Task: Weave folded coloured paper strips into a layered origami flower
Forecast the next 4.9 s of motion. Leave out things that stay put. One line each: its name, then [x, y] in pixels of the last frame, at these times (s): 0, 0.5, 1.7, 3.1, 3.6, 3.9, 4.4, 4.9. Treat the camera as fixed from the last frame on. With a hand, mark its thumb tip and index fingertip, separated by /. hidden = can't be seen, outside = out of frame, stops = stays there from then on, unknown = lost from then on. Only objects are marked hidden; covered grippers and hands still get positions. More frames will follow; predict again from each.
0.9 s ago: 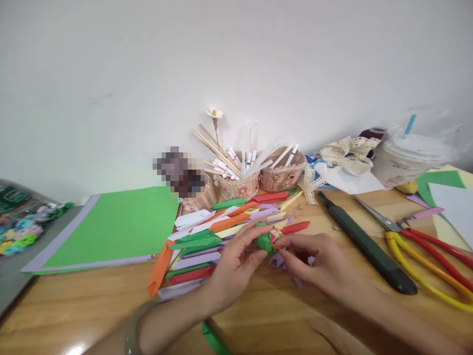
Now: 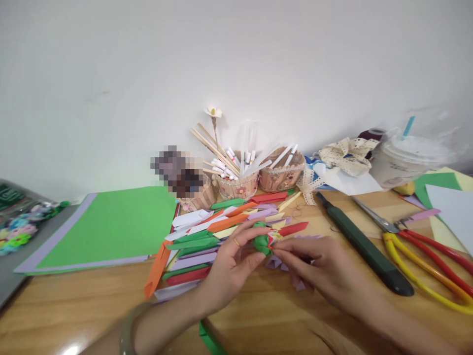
right hand: [276, 252]/[273, 269] [271, 246]/[274, 264] [281, 249]/[268, 248] [275, 248]/[274, 263] [277, 249]/[271, 259] [282, 251]/[269, 249] [273, 247]/[265, 250] [271, 249]/[275, 260]

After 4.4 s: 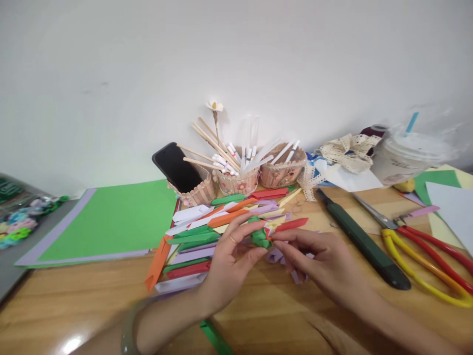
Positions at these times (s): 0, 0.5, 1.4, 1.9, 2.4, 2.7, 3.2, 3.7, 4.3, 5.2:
right hand: [274, 241]/[266, 245] [272, 244]/[275, 255] [277, 250]/[275, 264] [272, 248]/[275, 259] [270, 249]/[276, 261] [273, 249]/[269, 258] [271, 256]/[277, 262] [273, 247]/[275, 261] [277, 245]/[272, 253] [271, 247]/[273, 257]

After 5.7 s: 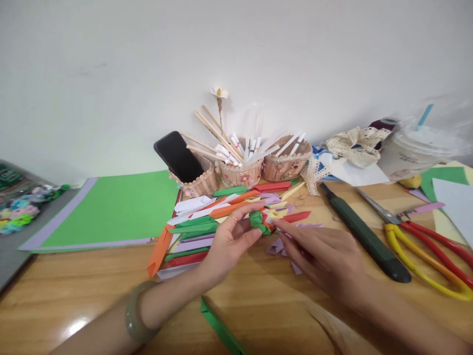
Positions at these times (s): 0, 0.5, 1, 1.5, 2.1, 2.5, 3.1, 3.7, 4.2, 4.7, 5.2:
green multicoloured origami flower: [262, 222] [264, 226] [263, 225] [258, 220] [265, 223] [265, 222] [263, 219] [267, 226] stops
left hand: [261, 231]/[263, 206] [269, 238]/[268, 216] [268, 236]/[263, 216] [262, 231]/[258, 211] [259, 224]/[262, 204] [266, 231]/[263, 199] [268, 235]/[265, 201] [271, 244]/[270, 204] [273, 248]/[272, 209] [274, 245]/[272, 206] [273, 244]/[270, 203]
right hand: [288, 236]/[273, 226] [283, 235]/[277, 232] [282, 240]/[280, 236] [281, 243]/[270, 227] [287, 228]/[278, 224] [285, 231]/[278, 222] [281, 228]/[275, 233] [284, 236]/[278, 245] [287, 240]/[281, 245] [285, 240]/[277, 244] [285, 236]/[277, 244]

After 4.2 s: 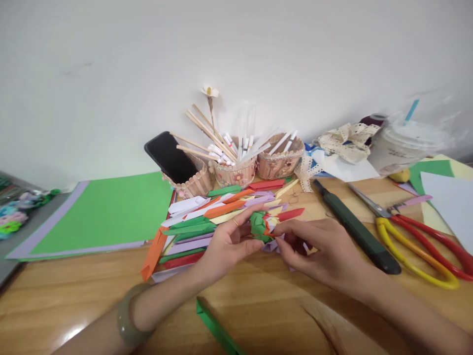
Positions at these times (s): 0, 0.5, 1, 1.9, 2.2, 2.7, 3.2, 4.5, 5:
right hand: [280, 238]/[275, 243] [278, 237]/[271, 241] [278, 233]/[271, 241] [271, 234]/[276, 249] [271, 236]/[277, 250] [271, 240]/[276, 251] [274, 240]/[276, 251] [272, 239]/[277, 246] [284, 228]/[272, 220]

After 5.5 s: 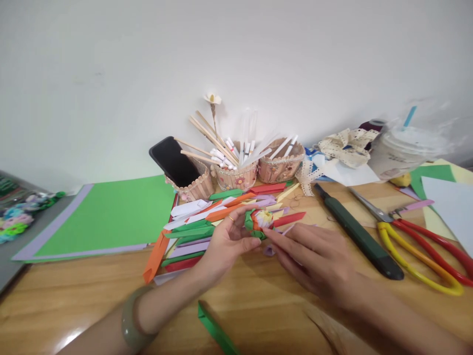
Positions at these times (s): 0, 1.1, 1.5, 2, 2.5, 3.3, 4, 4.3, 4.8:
left hand: [266, 241]/[258, 206] [255, 235]/[257, 204] [258, 233]/[255, 208] [265, 240]/[258, 204] [267, 246]/[257, 203] [269, 247]/[259, 202] [270, 248]/[263, 205] [268, 243]/[260, 203] [269, 244]/[259, 211]
right hand: [279, 244]/[266, 233] [283, 233]/[272, 233] [280, 230]/[278, 238] [282, 233]/[274, 237] [278, 233]/[276, 241] [277, 238]/[272, 244] [284, 237]/[274, 242] [282, 236]/[272, 236] [281, 235]/[273, 237]

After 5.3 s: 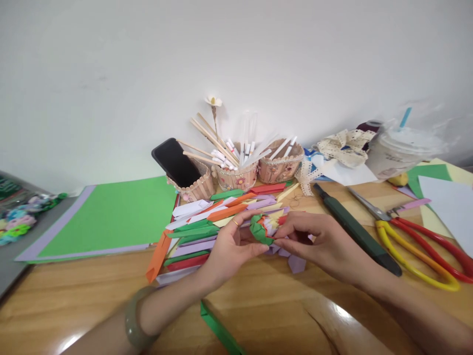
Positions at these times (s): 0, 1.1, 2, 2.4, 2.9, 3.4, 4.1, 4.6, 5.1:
left hand: [272, 249]/[262, 214] [272, 255]/[267, 216] [274, 256]/[268, 218] [271, 253]/[266, 215] [267, 244]/[260, 210] [266, 239]/[260, 205] [251, 221]/[263, 211] [270, 243]/[262, 203] [271, 244]/[261, 202]
right hand: [275, 241]/[278, 249] [275, 243]/[281, 248] [274, 245]/[276, 251] [274, 242]/[276, 250] [283, 230]/[274, 227] [283, 247]/[267, 236] [286, 232]/[270, 227] [281, 234]/[272, 230] [282, 232]/[271, 232]

